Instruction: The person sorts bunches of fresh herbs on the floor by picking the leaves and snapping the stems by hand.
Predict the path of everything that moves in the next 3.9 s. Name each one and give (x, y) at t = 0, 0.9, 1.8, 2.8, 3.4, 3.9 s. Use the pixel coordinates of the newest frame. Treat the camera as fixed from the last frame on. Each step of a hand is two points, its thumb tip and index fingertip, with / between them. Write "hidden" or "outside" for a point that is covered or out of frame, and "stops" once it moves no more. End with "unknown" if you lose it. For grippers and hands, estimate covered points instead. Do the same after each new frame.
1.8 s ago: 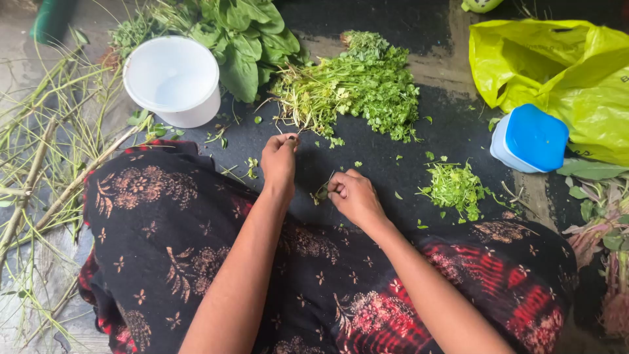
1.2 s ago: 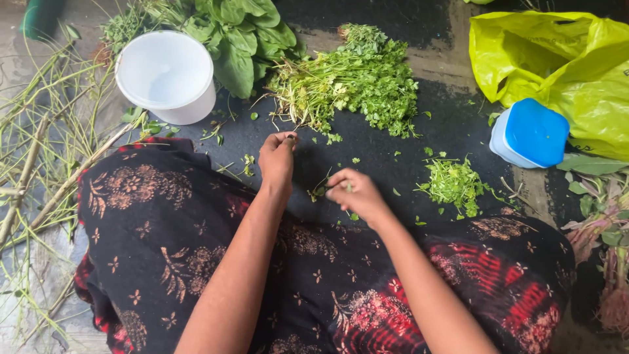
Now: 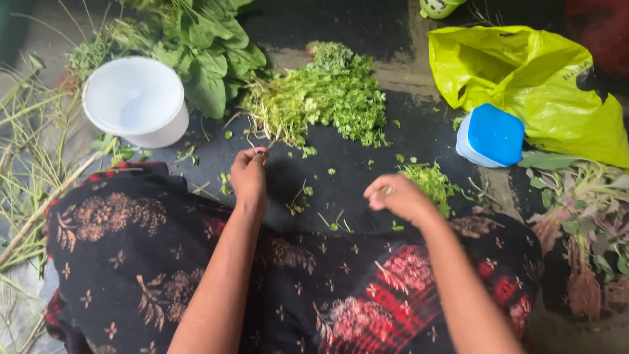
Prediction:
left hand: (261, 154)/(265, 151) (267, 155)/(268, 157) (283, 153)/(279, 141) (289, 114)/(292, 107) (283, 108)/(288, 104) (291, 111)/(284, 102)
right hand: (374, 201)/(367, 196) (357, 152)/(353, 149) (318, 120)/(317, 115) (321, 109)/(317, 103) (311, 107)/(301, 100) (319, 97)/(314, 86)

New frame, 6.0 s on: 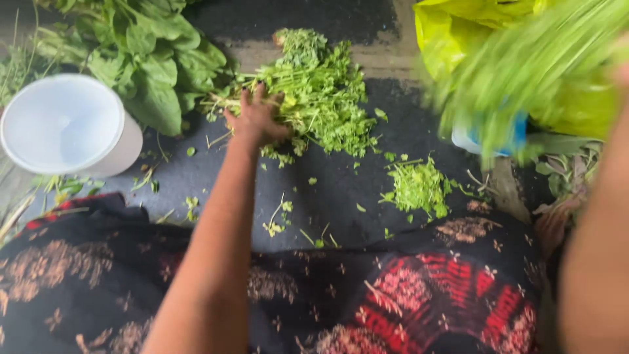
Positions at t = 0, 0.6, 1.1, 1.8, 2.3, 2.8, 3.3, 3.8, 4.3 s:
handful of coriander: (531, 74) outside stops
thick-stemmed coriander sprig: hidden hidden hidden (308, 201) (305, 203) (240, 260) (188, 333) (291, 305) (276, 282)
left hand: (293, 136)/(278, 93) (247, 145)/(251, 136) (312, 221)/(313, 198) (301, 206)/(303, 220) (288, 187)/(300, 183) (182, 200)/(210, 225) (31, 231)/(41, 295) (322, 238)/(331, 269) (297, 228)/(294, 251)
right hand: (539, 6)/outside (343, 196)/(343, 174) (355, 221)/(351, 210) (332, 211)/(332, 207) (321, 227)/(330, 204) (297, 245)/(304, 207) (303, 245)/(300, 223) (364, 229)/(328, 222) (343, 220)/(340, 221)

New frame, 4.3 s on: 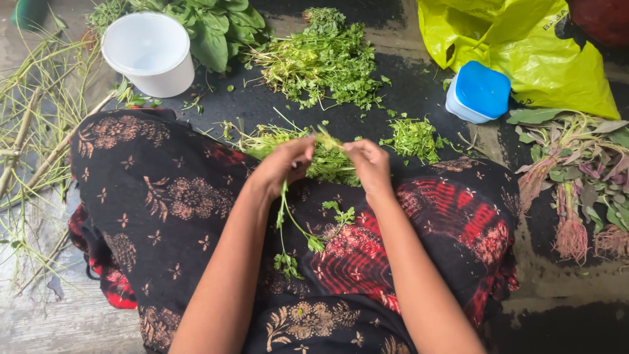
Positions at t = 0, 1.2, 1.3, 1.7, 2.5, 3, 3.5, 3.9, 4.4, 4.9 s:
thick-stemmed coriander sprig: (286, 187) (292, 191) (289, 182) (276, 174) (282, 139) (267, 122) (298, 135) (303, 149) (306, 153) (252, 127)
left hand: (310, 136)/(305, 155) (303, 129)/(305, 147) (276, 121)/(282, 139) (229, 122)/(245, 128) (259, 118)/(271, 112) (264, 115)/(273, 107) (296, 128)/(306, 122) (296, 133)/(310, 135) (298, 135)/(311, 137) (254, 119)/(267, 118)
right hand: (348, 147)/(345, 149) (327, 149)/(319, 142) (322, 145)/(316, 131) (311, 161)/(309, 153) (328, 174)/(314, 175) (340, 175)/(333, 176) (323, 168)/(305, 170) (328, 181)/(318, 185) (332, 178)/(313, 178) (330, 190)/(314, 195)

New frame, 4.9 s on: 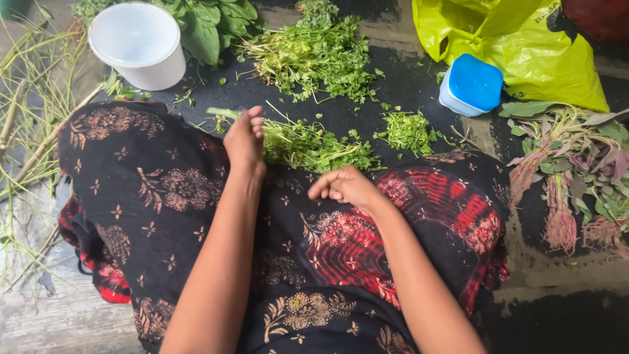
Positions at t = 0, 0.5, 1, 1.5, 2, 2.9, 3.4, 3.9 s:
thick-stemmed coriander sprig: (251, 120) (316, 153) (312, 146) (315, 149) (315, 153) (323, 151) (327, 157) (321, 159)
left hand: (252, 113)/(266, 111) (310, 137)/(321, 138) (314, 136)/(320, 141) (315, 139)/(328, 145) (312, 135)/(328, 141) (316, 139)/(319, 146) (323, 147)/(325, 152) (315, 140)/(321, 144)
right hand: (328, 184)/(312, 189) (324, 163)/(316, 164) (327, 163)/(316, 163) (332, 167)/(328, 170) (337, 152)/(324, 150) (329, 161)/(322, 160) (340, 156)/(329, 154) (325, 161)/(317, 157)

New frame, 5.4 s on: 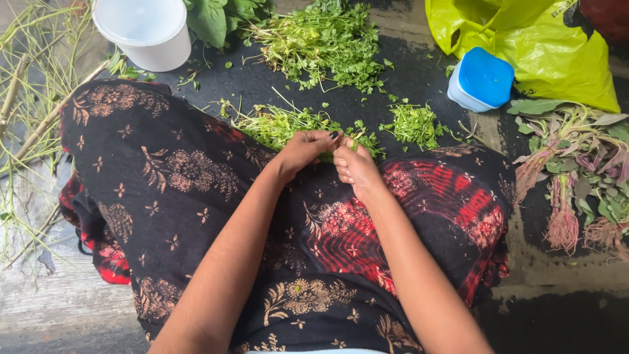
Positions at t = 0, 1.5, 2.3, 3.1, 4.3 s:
thin coriander sprig: hidden (303, 139) (294, 129) (325, 156) (301, 137)
left hand: (333, 139)/(338, 143) (290, 118)/(303, 122) (279, 104)/(294, 104) (309, 112)/(326, 113) (267, 96)/(279, 88)
right hand: (336, 150)/(337, 148) (327, 145)/(325, 143) (342, 142)/(342, 143) (329, 145)/(332, 139) (328, 158)/(308, 162)

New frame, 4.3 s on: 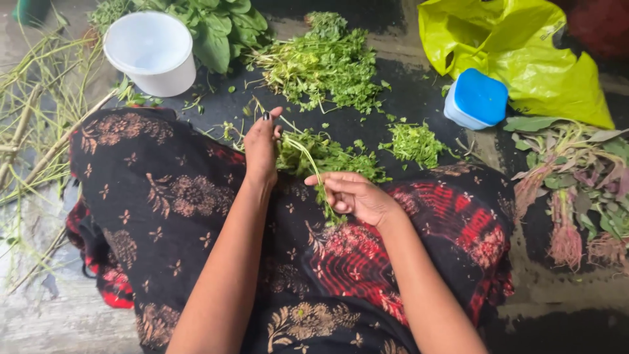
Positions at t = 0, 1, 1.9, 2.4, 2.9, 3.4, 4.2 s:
thin coriander sprig: (305, 155) (306, 149) (306, 156) (319, 163) (312, 148) (324, 167) (326, 166)
left hand: (271, 116)/(283, 109) (281, 121)/(296, 117) (290, 129)/(301, 128) (315, 142)/(325, 141) (309, 140)/(312, 141) (323, 150)/(331, 153) (321, 153)/(327, 155)
right hand: (332, 177)/(312, 180) (350, 161)/(333, 158) (328, 182)/(317, 186) (332, 166)/(312, 170) (332, 184)/(313, 180) (342, 155)/(322, 159) (334, 177)/(319, 173)

